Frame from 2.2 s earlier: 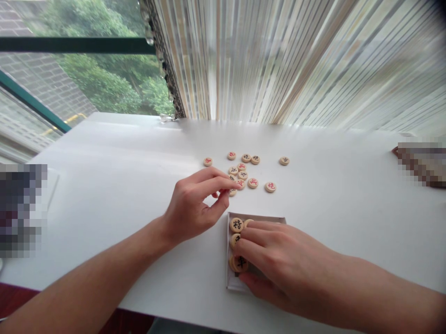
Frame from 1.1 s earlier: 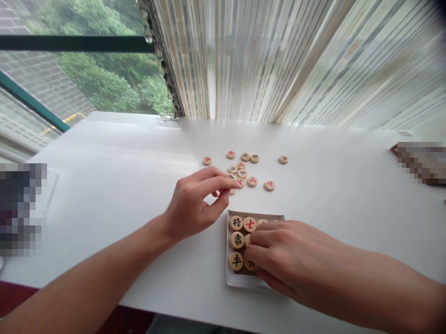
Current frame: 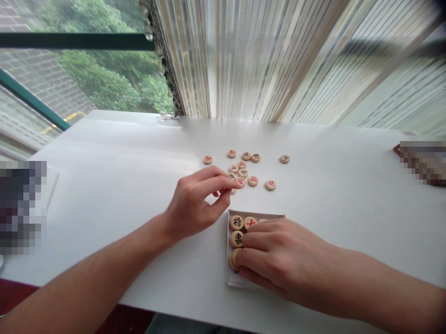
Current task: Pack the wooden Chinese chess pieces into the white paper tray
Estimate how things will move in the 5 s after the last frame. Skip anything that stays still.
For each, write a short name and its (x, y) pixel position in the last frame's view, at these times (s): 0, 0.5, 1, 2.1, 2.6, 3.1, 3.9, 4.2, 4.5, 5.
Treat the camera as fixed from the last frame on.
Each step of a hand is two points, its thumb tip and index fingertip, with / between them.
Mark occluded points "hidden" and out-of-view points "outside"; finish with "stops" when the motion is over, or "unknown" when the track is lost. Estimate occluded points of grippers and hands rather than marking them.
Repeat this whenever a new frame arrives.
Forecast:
left hand: (228, 187)/(242, 191) (227, 187)/(242, 191) (228, 189)/(242, 192) (228, 190)/(243, 194) (229, 191)/(243, 194) (228, 191)/(243, 195) (228, 191)/(243, 195) (228, 190)/(243, 196) (227, 185)/(239, 187) (219, 172)/(225, 170)
right hand: (239, 264)/(253, 275) (246, 265)/(254, 278) (247, 261)/(259, 276) (241, 265)/(242, 273) (241, 267)/(236, 268) (241, 266)/(236, 269) (240, 263)/(244, 270) (244, 261)/(254, 272) (263, 212)/(261, 209) (281, 158)/(280, 164)

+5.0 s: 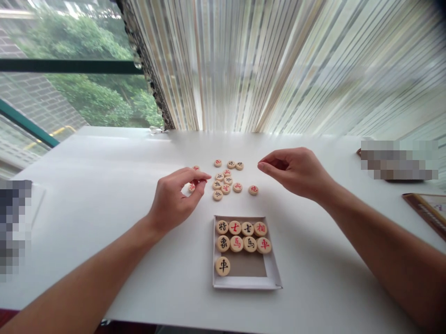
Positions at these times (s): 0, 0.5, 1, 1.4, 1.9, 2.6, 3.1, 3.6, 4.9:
left hand: (204, 182)/(210, 180) (202, 181)/(207, 178) (199, 178)/(202, 174) (190, 171)/(194, 168) (186, 170)/(190, 166) (198, 180)/(203, 180) (205, 185)/(210, 186) (206, 186)/(210, 186) (201, 181)/(206, 179)
right hand: (259, 166)/(260, 172) (254, 166)/(257, 176) (253, 169)/(256, 180) (256, 163)/(254, 177) (252, 171)/(252, 179) (255, 172)/(249, 178) (254, 179)/(247, 180) (251, 183)/(245, 184) (242, 194)/(236, 187)

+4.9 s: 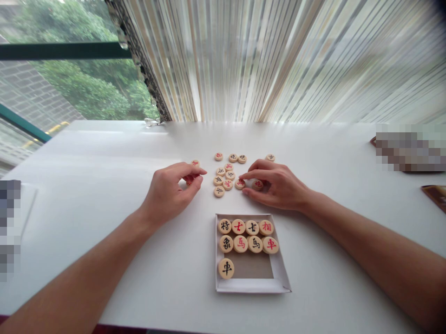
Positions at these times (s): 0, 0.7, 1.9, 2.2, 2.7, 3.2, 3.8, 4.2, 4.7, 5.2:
wooden chess piece with red 炮: (258, 185) (258, 185) (258, 185) (258, 185) (258, 185) (258, 185) (257, 186) (255, 180) (250, 170) (241, 169)
left hand: (200, 177)/(205, 174) (197, 175)/(201, 171) (199, 175)/(202, 172) (199, 176)/(204, 174) (200, 178)/(205, 177) (194, 175)/(201, 173) (178, 168)/(189, 164) (192, 171)/(199, 168) (242, 165)/(242, 169) (249, 174)/(244, 173)
right hand: (245, 190)/(238, 181) (241, 194)/(238, 188) (250, 172)/(241, 165) (254, 166)/(243, 155) (246, 175)/(234, 160) (251, 184)/(242, 181) (255, 190)/(253, 184) (251, 188)/(255, 182) (245, 185)/(245, 167) (238, 178)/(238, 169)

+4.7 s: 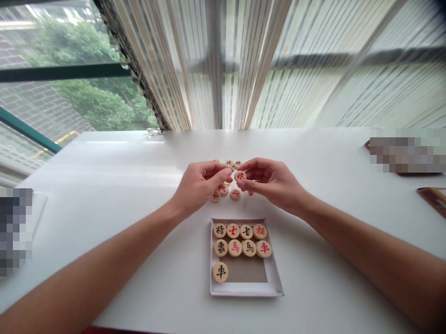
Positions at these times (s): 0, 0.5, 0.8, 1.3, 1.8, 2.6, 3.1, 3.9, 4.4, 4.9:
left hand: (234, 172)/(235, 175) (240, 181)/(237, 180) (242, 183)/(239, 181) (237, 182)/(238, 179) (235, 178)/(236, 171) (240, 188)/(241, 175) (243, 195)/(244, 180) (243, 198)/(243, 179) (242, 194)/(242, 176) (238, 185)/(234, 170)
right hand: (236, 191)/(237, 173) (230, 185)/(230, 176) (230, 181)/(233, 180) (230, 185)/(234, 185) (237, 179)/(234, 179) (232, 191)/(234, 184) (232, 187)/(237, 189) (230, 195)/(236, 192) (236, 188)/(228, 182) (233, 184)/(230, 166)

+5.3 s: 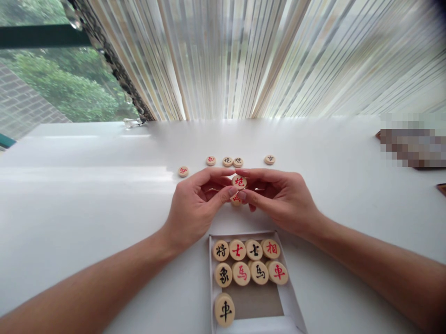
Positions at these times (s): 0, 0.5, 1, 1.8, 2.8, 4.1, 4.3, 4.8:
wooden chess piece with red 炮: (240, 183) (240, 185) (243, 190) (246, 195) (248, 198) (246, 195) stops
left hand: (244, 193)/(238, 173) (248, 198)/(244, 176) (249, 202)/(245, 184) (250, 207)/(252, 189) (248, 203)/(249, 196) (248, 203)/(249, 191) (247, 203)/(248, 187) (249, 205)/(247, 187)
right hand: (235, 197)/(230, 173) (238, 190)/(239, 203) (234, 209)/(244, 207) (245, 189)/(250, 210) (232, 214)/(255, 214) (241, 200)/(246, 207) (244, 196)/(247, 209) (247, 198)/(248, 210)

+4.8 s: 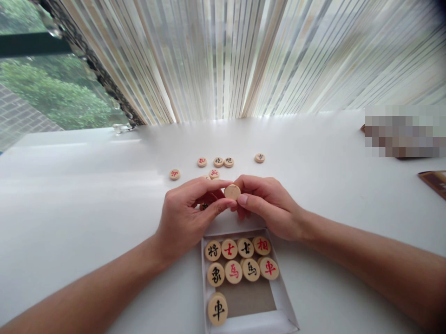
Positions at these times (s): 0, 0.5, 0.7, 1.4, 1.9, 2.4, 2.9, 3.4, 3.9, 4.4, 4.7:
wooden chess piece with red 炮: (232, 192) (230, 189) (230, 189) (232, 194) (246, 210) (244, 219) (257, 235) (251, 309) (238, 318) (235, 313) (237, 308)
left hand: (237, 204)/(234, 187) (233, 196)/(231, 186) (233, 197)/(228, 187) (229, 196)/(230, 193) (235, 215)/(240, 199) (247, 219)/(242, 198) (233, 211)/(239, 202) (230, 215)/(241, 208) (230, 217)/(242, 214) stops
right hand: (235, 198)/(237, 210) (231, 197)/(230, 201) (231, 197)/(229, 197) (229, 200)/(225, 198) (245, 221)/(246, 210) (246, 227)/(238, 219) (266, 242)/(248, 238) (261, 307)/(243, 318) (250, 323)/(233, 321) (244, 315)/(236, 322) (245, 313)/(243, 320)

